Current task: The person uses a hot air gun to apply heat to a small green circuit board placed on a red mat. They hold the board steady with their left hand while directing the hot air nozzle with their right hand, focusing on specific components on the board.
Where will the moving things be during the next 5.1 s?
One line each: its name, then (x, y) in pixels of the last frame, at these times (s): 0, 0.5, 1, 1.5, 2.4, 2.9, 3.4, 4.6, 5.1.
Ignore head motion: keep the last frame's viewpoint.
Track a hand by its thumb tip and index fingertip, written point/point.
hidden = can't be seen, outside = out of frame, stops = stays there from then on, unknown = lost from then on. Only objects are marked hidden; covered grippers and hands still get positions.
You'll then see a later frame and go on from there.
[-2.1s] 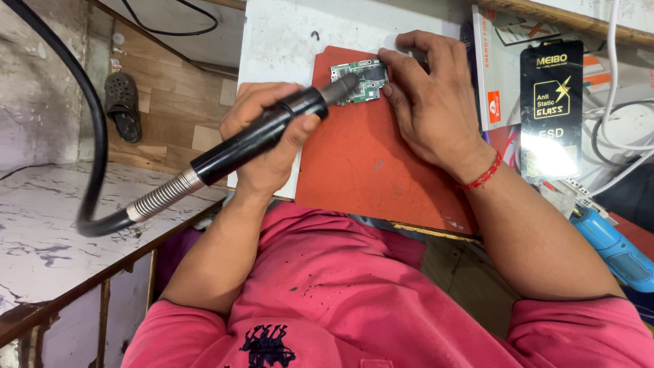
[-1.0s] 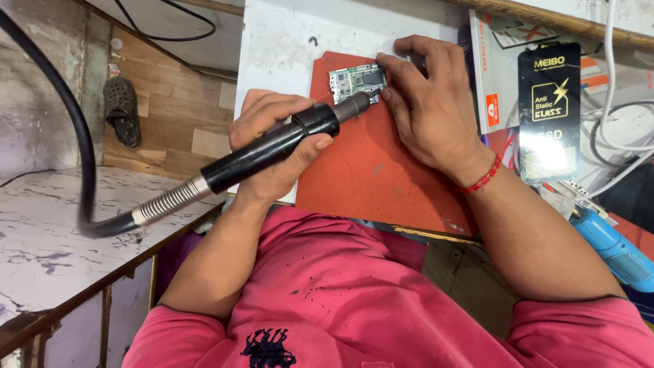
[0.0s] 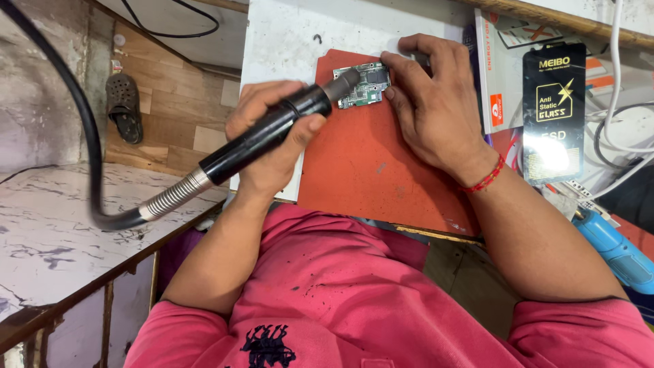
black hot air gun: (263, 136) (265, 135) (269, 140) (265, 144) (273, 144) (275, 141) (268, 136) stops
small green circuit board: (362, 85) (360, 87) (357, 84) (360, 63) (367, 77) (367, 82) (368, 85) (368, 85) (364, 91)
left hand: (319, 120)/(295, 87) (324, 121)/(301, 89) (329, 130)/(307, 96) (330, 135)/(309, 99) (339, 140)/(316, 100) (336, 131)/(313, 98) (323, 121)/(300, 89) stops

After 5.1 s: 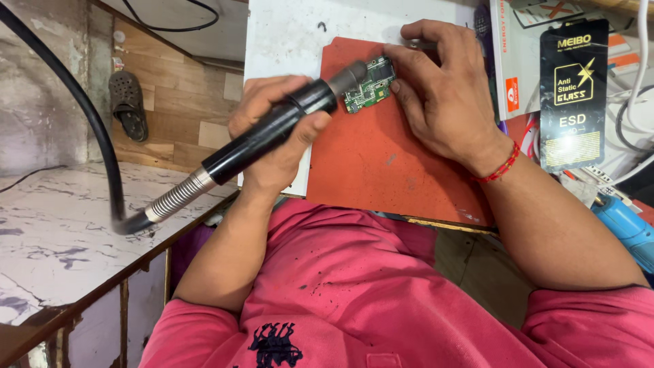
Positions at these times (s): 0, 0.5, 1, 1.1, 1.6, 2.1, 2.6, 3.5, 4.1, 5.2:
black hot air gun: (267, 132) (277, 141) (280, 145) (272, 138) (265, 132) (261, 131) (261, 130) (266, 133) (271, 139) (259, 128)
small green circuit board: (368, 85) (365, 79) (366, 74) (368, 76) (370, 77) (372, 69) (368, 76) stops
left hand: (329, 119)/(305, 85) (345, 135)/(321, 95) (347, 141)/(321, 99) (329, 127)/(303, 90) (320, 113)/(294, 80) (315, 110)/(289, 79) (319, 110)/(292, 77) (320, 118)/(298, 84) (336, 130)/(313, 96) (313, 108)/(288, 75)

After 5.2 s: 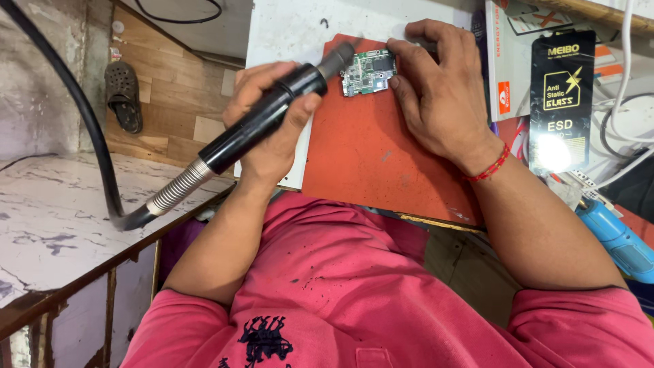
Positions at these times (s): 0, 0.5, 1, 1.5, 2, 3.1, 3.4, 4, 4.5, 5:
black hot air gun: (262, 120) (262, 121) (270, 125) (272, 124) (274, 128) (265, 125) (267, 128) (273, 127) (262, 125) (268, 127)
left hand: (315, 101)/(291, 69) (319, 106)/(296, 73) (331, 116)/(306, 84) (334, 114)/(310, 78) (336, 120)/(313, 81) (319, 109)/(294, 79) (327, 118)/(305, 85) (330, 117)/(307, 82) (320, 108)/(295, 78) (324, 114)/(302, 83)

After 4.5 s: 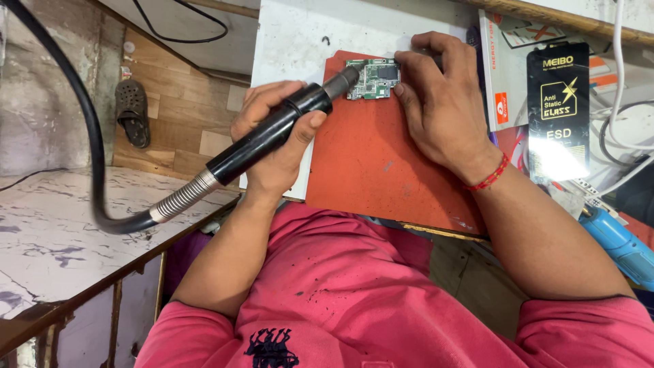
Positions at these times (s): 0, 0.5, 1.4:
black hot air gun: (268, 135) (274, 137) (281, 143)
left hand: (324, 118)/(300, 89) (328, 124)/(307, 94) (342, 138)/(320, 108)

